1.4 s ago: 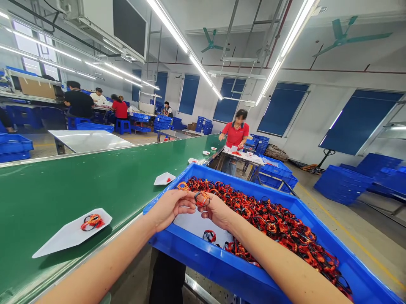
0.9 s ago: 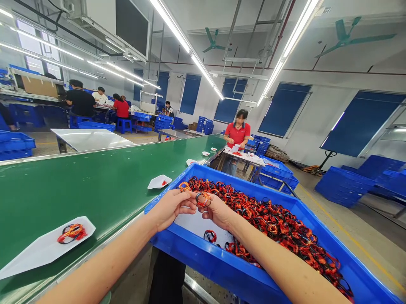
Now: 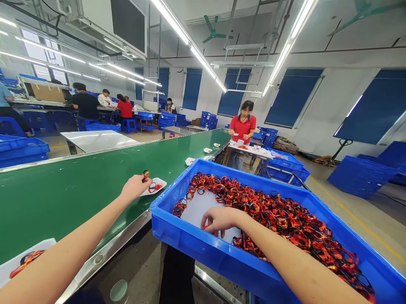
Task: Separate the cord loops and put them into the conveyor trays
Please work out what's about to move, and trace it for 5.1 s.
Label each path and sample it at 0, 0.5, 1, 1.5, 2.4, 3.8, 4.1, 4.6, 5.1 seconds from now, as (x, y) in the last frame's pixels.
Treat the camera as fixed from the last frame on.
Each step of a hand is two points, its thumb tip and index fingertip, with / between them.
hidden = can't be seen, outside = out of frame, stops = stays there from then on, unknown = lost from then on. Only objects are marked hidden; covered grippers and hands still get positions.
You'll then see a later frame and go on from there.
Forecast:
orange and black cord loop: (146, 176) (183, 181) (177, 179) (179, 181) (177, 178) hidden (183, 175) hidden hidden
orange and black cord loop: (210, 223) (197, 192) (193, 190) (190, 191) (188, 190) (153, 184) stops
bunch of tangled cord loops: hidden hidden hidden hidden hidden (190, 209) (200, 191) (193, 187) (196, 188)
left hand: (156, 177)/(152, 181) (195, 190)/(196, 194) (191, 188)/(190, 190) (193, 192)/(192, 193) (190, 187)/(186, 190) (202, 187)/(202, 187) (195, 172)/(197, 182) (194, 172)/(200, 179) (199, 177)/(201, 181)
right hand: (203, 235)/(201, 229) (201, 197)/(196, 186) (206, 183)/(198, 179) (205, 186)/(196, 179) (215, 176)/(209, 176) (184, 220)/(183, 214) (200, 192)/(198, 187) (200, 182)/(200, 169) (209, 173)/(208, 177)

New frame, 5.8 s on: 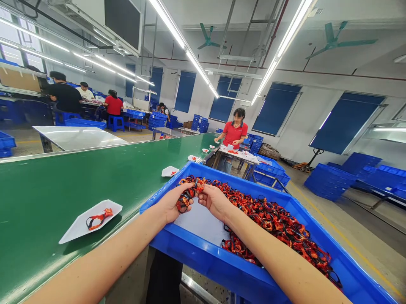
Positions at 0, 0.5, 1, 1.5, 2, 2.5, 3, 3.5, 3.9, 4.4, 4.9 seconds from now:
orange and black cord loop: hidden hidden (173, 174) (142, 170) hidden hidden hidden hidden hidden hidden hidden
bunch of tangled cord loops: (189, 194) (187, 193) (186, 186) (183, 187) (180, 187) (181, 193) stops
orange and black cord loop: hidden hidden (189, 175) (155, 178) (162, 186) stops
left hand: (195, 183)/(195, 187) (191, 186)/(192, 190) (185, 174)/(184, 179) (149, 171)/(148, 173) (184, 167)/(191, 177) (186, 176)/(190, 185) (186, 178)/(190, 186) unknown
right hand: (197, 186)/(196, 188) (202, 180)/(197, 181) (206, 178)/(196, 179) (184, 214)/(178, 217) (188, 193)/(188, 183) (190, 191)/(190, 184) (193, 192)/(188, 187) (197, 184)/(194, 182) (196, 187)/(192, 184) (195, 187)/(192, 187) (198, 187)/(195, 177)

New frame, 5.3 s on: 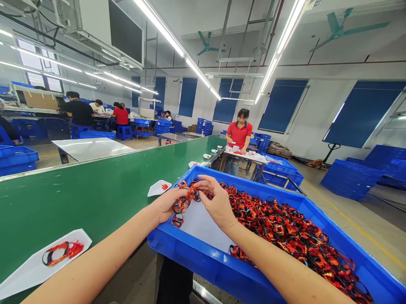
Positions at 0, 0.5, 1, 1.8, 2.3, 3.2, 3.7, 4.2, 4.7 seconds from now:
orange and black cord loop: hidden hidden (141, 172) hidden hidden hidden hidden hidden (164, 170)
bunch of tangled cord loops: (185, 197) (185, 191) (141, 180) (183, 201) (182, 198) (184, 198) (184, 198) (173, 191) (165, 186)
orange and black cord loop: hidden (197, 191) (152, 183) (133, 209) (133, 209) (133, 209) (133, 209) hidden hidden
left hand: (194, 191)/(191, 195) (193, 189)/(192, 189) (154, 183)/(150, 182) (184, 177)/(193, 196) (187, 184)/(189, 190) (193, 193)/(190, 194) (193, 192)/(188, 195) unknown
right hand: (202, 193)/(198, 178) (203, 190)/(201, 180) (197, 196)/(195, 193) (188, 202)/(188, 190) (195, 190)/(193, 189) (206, 182)/(194, 187) (205, 182)/(193, 189) (193, 195)/(188, 203) (189, 202)/(184, 199)

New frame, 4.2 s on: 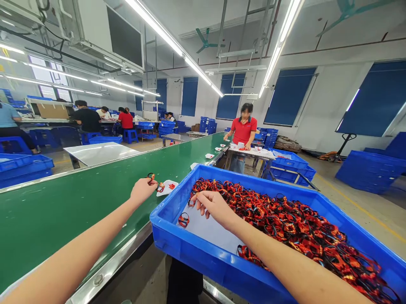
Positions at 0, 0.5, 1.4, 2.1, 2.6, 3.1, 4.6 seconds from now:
orange and black cord loop: hidden (167, 171) (186, 182) (190, 187) (149, 170) (163, 176) (182, 184)
bunch of tangled cord loops: (177, 191) (168, 186) hidden hidden hidden hidden hidden
orange and black cord loop: hidden hidden (204, 195) (204, 201) (163, 173) (174, 182) (174, 182)
orange and black cord loop: (183, 220) (183, 220) (183, 220) (183, 220) (183, 220) hidden (184, 199)
right hand: (197, 195)/(192, 202) (192, 202)/(188, 199) (200, 196)/(201, 199) (200, 205)/(197, 207) (189, 233)/(180, 214) unknown

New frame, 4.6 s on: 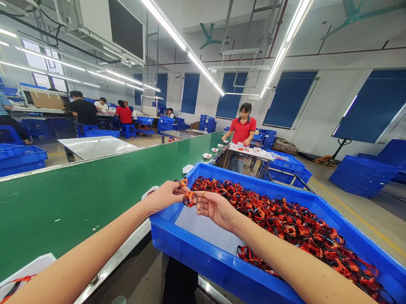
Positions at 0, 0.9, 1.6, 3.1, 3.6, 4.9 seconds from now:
orange and black cord loop: (183, 182) (149, 170) (167, 163) hidden hidden hidden
orange and black cord loop: (190, 199) (162, 174) outside outside outside hidden
left hand: (191, 199)/(193, 196) (160, 172)/(160, 171) (177, 164)/(177, 164) (184, 179)/(194, 191) (189, 183)/(200, 187) (190, 181)/(198, 183)
right hand: (202, 194)/(193, 194) (199, 231)/(195, 224) (198, 236)/(193, 224) (198, 197)/(201, 188) (197, 189)/(198, 186) (214, 171)/(210, 174)

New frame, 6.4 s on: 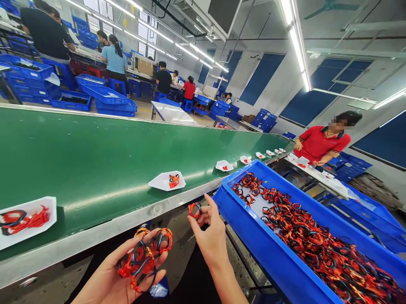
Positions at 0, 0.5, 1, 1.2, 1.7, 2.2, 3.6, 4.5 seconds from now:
bunch of tangled cord loops: (145, 253) (138, 255) (132, 259) (130, 261) (120, 264) (114, 259) (122, 260) (121, 259)
orange and black cord loop: (195, 210) (186, 208) (178, 209) (178, 207) (177, 210) (196, 173) (170, 180) (170, 180)
orange and black cord loop: hidden hidden hidden hidden hidden hidden (175, 223) (179, 201)
left hand: (149, 244)/(151, 230) (141, 241)/(146, 231) (135, 245)/(142, 235) (135, 249)/(142, 237) (124, 251)/(135, 235) (115, 244)/(127, 229) (129, 241)/(142, 226) (128, 240)/(141, 227)
right hand: (193, 217)/(205, 195) (188, 214)/(196, 194) (176, 215)/(189, 195) (179, 212)/(185, 199) (184, 212)/(180, 206) (193, 174)/(199, 167) (172, 228)/(171, 220) (183, 201)/(183, 195)

